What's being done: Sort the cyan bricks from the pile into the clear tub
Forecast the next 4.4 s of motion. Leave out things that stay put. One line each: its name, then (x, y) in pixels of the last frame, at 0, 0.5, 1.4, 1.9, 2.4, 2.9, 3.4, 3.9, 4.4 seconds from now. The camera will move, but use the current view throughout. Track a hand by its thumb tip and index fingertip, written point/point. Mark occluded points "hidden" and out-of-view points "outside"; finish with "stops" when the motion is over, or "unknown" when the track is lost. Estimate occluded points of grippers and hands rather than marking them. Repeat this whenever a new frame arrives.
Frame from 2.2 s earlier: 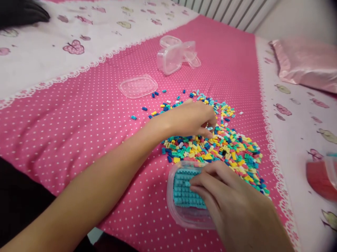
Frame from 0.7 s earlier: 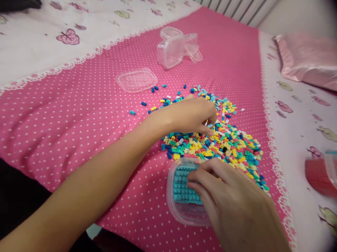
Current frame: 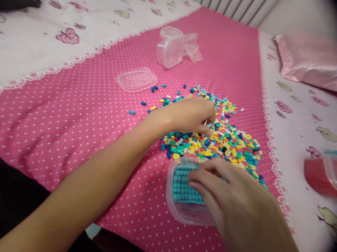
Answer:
right hand: (196, 180)/(190, 181) (196, 181)/(192, 180) (205, 184)/(193, 184) (205, 183)/(195, 182) (202, 183)/(195, 182) (202, 182)/(194, 179) stops

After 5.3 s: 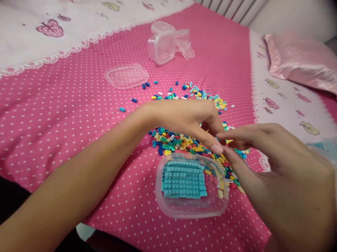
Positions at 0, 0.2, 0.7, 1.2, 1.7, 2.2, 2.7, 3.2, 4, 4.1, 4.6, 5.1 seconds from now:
small cyan brick: hidden hidden (212, 145) (192, 178) (190, 177) (191, 177) (191, 177) (191, 175) (189, 175) (189, 176) hidden hidden
left hand: (221, 153)/(218, 158) (220, 158)/(216, 162) (207, 144)/(206, 146) (207, 142)/(203, 142) (206, 142)/(202, 142) (205, 141)/(204, 141) (205, 142)/(203, 142) (205, 142)/(202, 142) (204, 141)/(202, 142) (205, 141)/(201, 141) (187, 107)/(192, 104) (204, 132)/(208, 113)
right hand: (222, 145)/(221, 140) (221, 144)/(221, 144) (215, 149)/(214, 144) (206, 175)/(203, 177) (202, 167)/(197, 178) (203, 166)/(197, 177) (201, 167)/(194, 176) (200, 168)/(196, 172) (201, 168)/(194, 176) (200, 168)/(193, 175) (222, 140)/(223, 139) (207, 126)/(209, 115)

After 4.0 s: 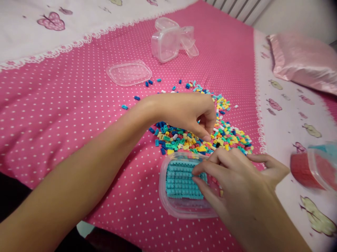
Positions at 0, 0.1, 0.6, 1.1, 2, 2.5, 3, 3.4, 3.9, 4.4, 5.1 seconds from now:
small cyan brick: hidden hidden hidden hidden hidden hidden hidden hidden hidden (210, 122) (221, 120)
left hand: (208, 140)/(205, 141) (209, 140)/(205, 140) (191, 105)/(195, 103) (207, 132)/(211, 112) (173, 91)/(173, 87) (189, 99)/(186, 102) (180, 117)/(181, 113) (173, 114)/(174, 111) (189, 105)/(184, 109) (210, 128)/(205, 126) (185, 84)/(184, 90)
right hand: (205, 168)/(197, 176) (204, 168)/(196, 175) (227, 140)/(227, 139) (210, 126)/(212, 114) (216, 125)/(214, 119) (202, 130)/(196, 119) (204, 128)/(200, 118) (202, 130)/(200, 118) (204, 129)/(202, 117) (211, 125)/(208, 122) (227, 125)/(220, 122)

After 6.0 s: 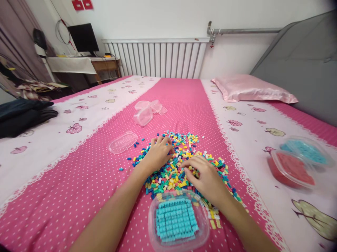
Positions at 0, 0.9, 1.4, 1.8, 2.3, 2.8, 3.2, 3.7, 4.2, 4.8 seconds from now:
small cyan brick: (182, 167) (183, 167) (188, 163) (186, 163) (188, 162) (182, 181) (184, 214) (190, 215) stops
left hand: (173, 156)/(172, 154) (175, 157)/(175, 159) (178, 159)/(178, 161) (181, 161)/(178, 160) (175, 154)/(178, 153) (176, 154)/(178, 153) stops
right hand: (186, 167)/(181, 169) (188, 166)/(182, 167) (191, 164)/(186, 164) (191, 164)/(185, 164) (191, 164)/(185, 162) (188, 181)/(183, 182) (192, 207)/(188, 212) (197, 208)/(195, 212) (193, 206)/(191, 212) (193, 204)/(193, 211)

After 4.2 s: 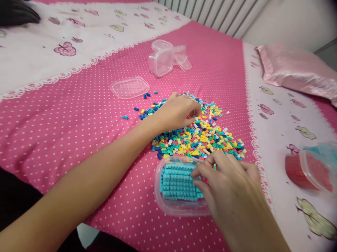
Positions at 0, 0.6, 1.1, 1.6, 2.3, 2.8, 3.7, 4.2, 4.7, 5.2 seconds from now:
small cyan brick: hidden hidden hidden (209, 146) (208, 148) (207, 149) (199, 172) (198, 175) (197, 175) hidden
left hand: (193, 119)/(195, 118) (194, 119)/(195, 119) (210, 135)/(225, 127) (208, 148)/(230, 139) (208, 151)/(228, 141) (202, 153)/(226, 143) (208, 155)/(226, 139) (209, 155)/(225, 140) (208, 154)/(224, 141) (206, 150)/(219, 138)
right hand: (199, 173)/(196, 178) (201, 172)/(198, 177) (222, 150)/(216, 143) (215, 148)/(209, 144) (212, 150)/(209, 149) (214, 149)/(208, 150) (207, 168)/(205, 173) (210, 169)/(204, 173) (208, 169)/(203, 175) (212, 170)/(204, 177)

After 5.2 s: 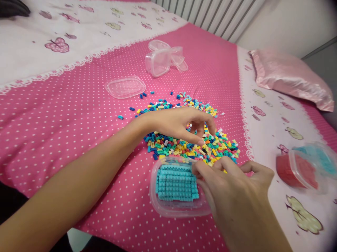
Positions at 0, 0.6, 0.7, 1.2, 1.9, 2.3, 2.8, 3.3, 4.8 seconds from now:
small cyan brick: hidden hidden hidden hidden hidden hidden hidden (221, 141) (163, 186)
left hand: (202, 151)/(214, 139) (195, 132)/(201, 131) (192, 128)/(197, 128) (188, 131)/(193, 129) (191, 130)/(193, 129) (192, 131)/(193, 129) (191, 131)/(194, 129) (191, 132)/(194, 129) (191, 137)/(195, 133)
right hand: (208, 171)/(200, 178) (216, 159)/(212, 157) (226, 145)/(222, 138) (221, 135)/(220, 129) (230, 135)/(224, 125) (219, 152)/(215, 148) (218, 151)/(215, 149) (223, 144)/(220, 141) (170, 175)/(168, 187)

